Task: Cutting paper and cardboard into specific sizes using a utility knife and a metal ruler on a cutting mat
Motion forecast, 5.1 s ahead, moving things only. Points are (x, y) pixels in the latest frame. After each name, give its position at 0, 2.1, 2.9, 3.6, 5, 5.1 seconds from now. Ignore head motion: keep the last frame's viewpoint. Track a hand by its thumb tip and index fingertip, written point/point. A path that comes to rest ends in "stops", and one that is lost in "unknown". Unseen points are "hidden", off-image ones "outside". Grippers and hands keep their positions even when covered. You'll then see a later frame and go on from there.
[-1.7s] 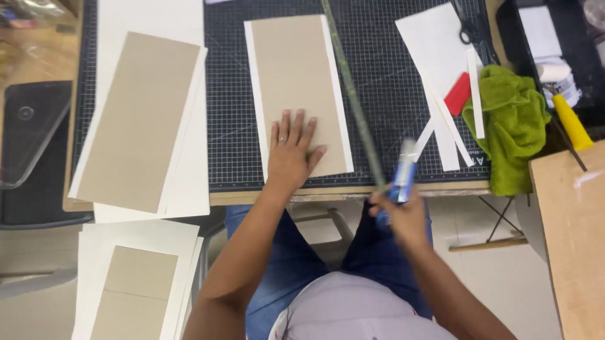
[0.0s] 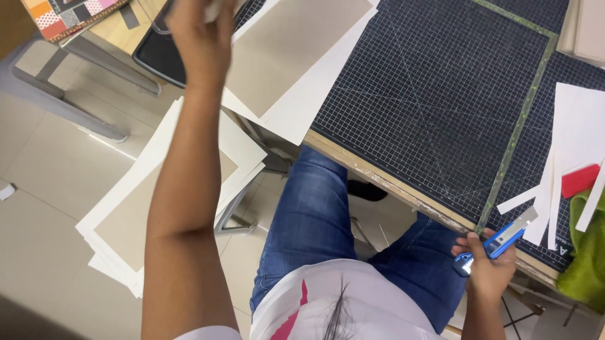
blue utility knife: (497, 242) (498, 236) (538, 244) (497, 115) (471, 179) (468, 188)
green L-shaped metal ruler: (518, 130) (519, 129) (535, 137) (542, 142) stops
cardboard panel on white paper: (147, 210) hidden (394, 66) (361, 96) stops
right hand: (471, 233)/(485, 232) (474, 231)/(490, 224) (512, 239)/(527, 241) (485, 129)/(508, 104) (464, 194)/(476, 168) (462, 206)/(473, 178)

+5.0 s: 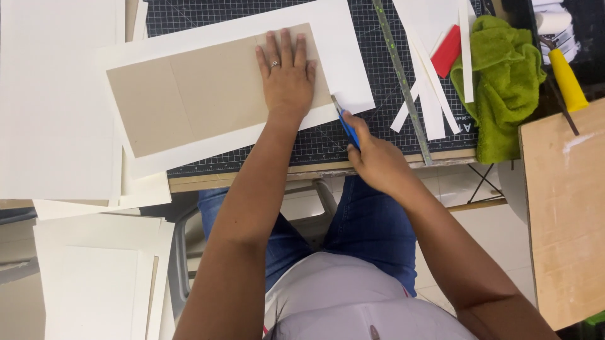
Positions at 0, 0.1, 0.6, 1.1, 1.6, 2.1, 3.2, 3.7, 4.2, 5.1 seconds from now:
blue utility knife: (348, 128) (352, 139) (370, 116) (284, 36) (329, 162) (308, 126) (282, 146) (276, 137) (323, 161) (522, 117)
cardboard panel on white paper: (222, 90) (222, 88) (220, 91) (222, 95) (232, 141) (280, 35) (254, 26) (254, 27) (255, 32) (268, 18)
wide white paper offcut: hidden hidden hidden hidden hidden (253, 161) (199, 125) (200, 125) (212, 130) (470, 59)
left hand: (314, 61)/(301, 34) (314, 61)/(302, 34) (309, 103)/(305, 84) (242, 180)/(247, 170) (261, 196)/(245, 186) (225, 57)/(208, 32) (231, 115)/(216, 88) (233, 115)/(218, 88) (237, 122)/(217, 96) (303, 80)/(291, 53)
right hand: (350, 148)/(347, 114) (355, 160)/(351, 125) (362, 143)/(369, 98) (293, 53)/(283, 26) (334, 178)/(333, 151) (302, 147)/(304, 124) (288, 156)/(268, 130) (298, 158)/(273, 132) (328, 178)/(312, 144) (482, 111)/(507, 117)

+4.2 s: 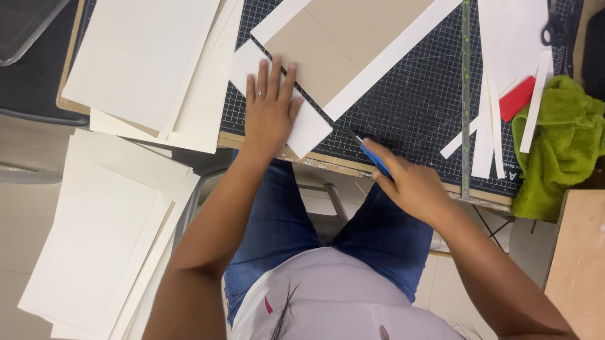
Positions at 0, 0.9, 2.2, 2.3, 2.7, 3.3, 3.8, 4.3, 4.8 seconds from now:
blue utility knife: (375, 159) (578, 178) outside (419, 6) (428, 86) (421, 59) (415, 58) (412, 63) (418, 113)
cardboard panel on white paper: (354, 19) (372, 10) (339, 24) (325, 33) (308, 68) (302, 73) stops
wide white paper offcut: (276, 98) (537, 108) (505, 115) stops
left hand: (303, 98)/(294, 67) (379, 79)/(377, 49) (275, 54)/(242, 39) (258, 58)/(220, 33) (221, 57)/(206, 22) (395, 70)/(393, 47) stops
right hand: (375, 176)/(370, 140) (539, 161)/(563, 174) (411, 5)/outside (404, 33)/(423, 18) (404, 103)/(419, 95) (415, 76)/(426, 44) (411, 72)/(418, 40) (411, 81)/(413, 53) (415, 130)/(419, 97)

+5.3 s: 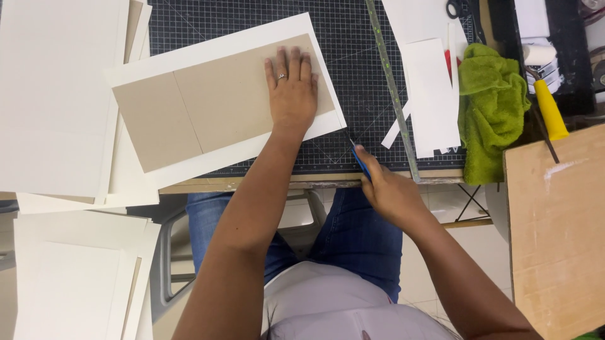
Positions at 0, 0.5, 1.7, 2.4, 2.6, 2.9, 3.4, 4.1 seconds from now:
blue utility knife: (362, 163) (305, 62) (268, 144) (280, 155) (290, 155) (311, 156) (332, 166) (434, 103)
cardboard panel on white paper: (224, 102) (224, 106) (226, 59) (221, 71) (223, 69) (223, 73) (224, 72) (238, 41)
short white paper strip: hidden hidden hidden (237, 152) (236, 151) (236, 152) (258, 174) (373, 95)
left hand: (317, 75)/(306, 53) (259, 187)/(248, 170) (209, 126)/(198, 103) (226, 140)/(200, 114) (226, 141)/(201, 114) (227, 141)/(202, 115) (260, 164)/(231, 138) (258, 150)/(250, 127)
right hand: (364, 179)/(359, 146) (309, 87)/(309, 60) (274, 160)/(261, 126) (290, 166)/(263, 151) (304, 166)/(275, 154) (321, 168)/(295, 155) (321, 188)/(335, 165) (397, 123)/(422, 115)

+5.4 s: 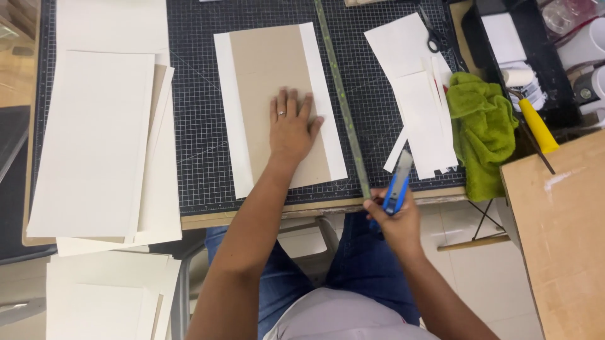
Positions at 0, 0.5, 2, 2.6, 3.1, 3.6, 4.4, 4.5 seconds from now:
blue utility knife: (396, 189) (387, 199) (364, 207) (348, 75) (315, 39) (311, 40) (336, 153) (338, 157)
green L-shaped metal ruler: (341, 94) (332, 99) (321, 109) (320, 113) stops
left hand: (323, 119)/(310, 96) (336, 102)/(312, 76) (332, 109)/(320, 80) (320, 91)/(320, 64) (319, 92)/(312, 73) (316, 106)/(313, 72) (315, 106)/(312, 73) (314, 106)/(314, 83)
right hand: (364, 202)/(382, 196) (356, 207)/(371, 204) (344, 222)/(356, 214) (338, 93)/(351, 69) (314, 51)/(317, 25) (313, 55)/(311, 29) (336, 169)/(339, 141) (338, 175)/(340, 147)

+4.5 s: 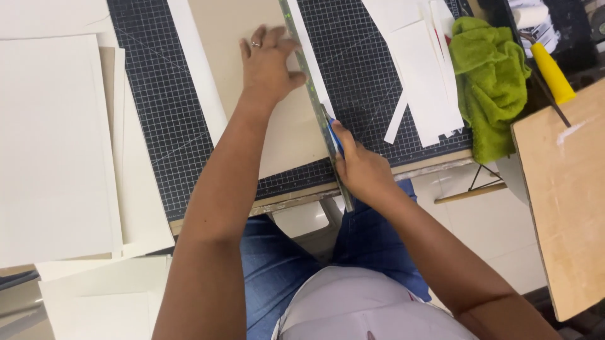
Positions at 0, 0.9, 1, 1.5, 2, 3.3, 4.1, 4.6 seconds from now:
blue utility knife: (336, 136) (378, 174) (367, 129) (403, 155) (433, 148) (395, 143) (368, 161) (370, 170)
green L-shaped metal ruler: (313, 87) (311, 86) (307, 84) (309, 89) (345, 68) (313, 54) (300, 69) (300, 73)
cardboard panel on white paper: (263, 76) (260, 75) (258, 73) (258, 80) (260, 137) (266, 64) (251, 72) (248, 72)
left hand: (302, 78)/(299, 50) (312, 102)/(305, 60) (311, 98)/(302, 63) (299, 142)/(290, 117) (292, 215)/(278, 180) (241, 9)/outside (304, 56)/(283, 17) (307, 63)/(285, 23)
right hand: (337, 157)/(337, 124) (374, 195)/(371, 159) (364, 156)/(367, 117) (377, 172)/(397, 169) (404, 170)/(408, 145) (376, 169)/(371, 138) (353, 187)/(353, 161) (353, 191)/(361, 180)

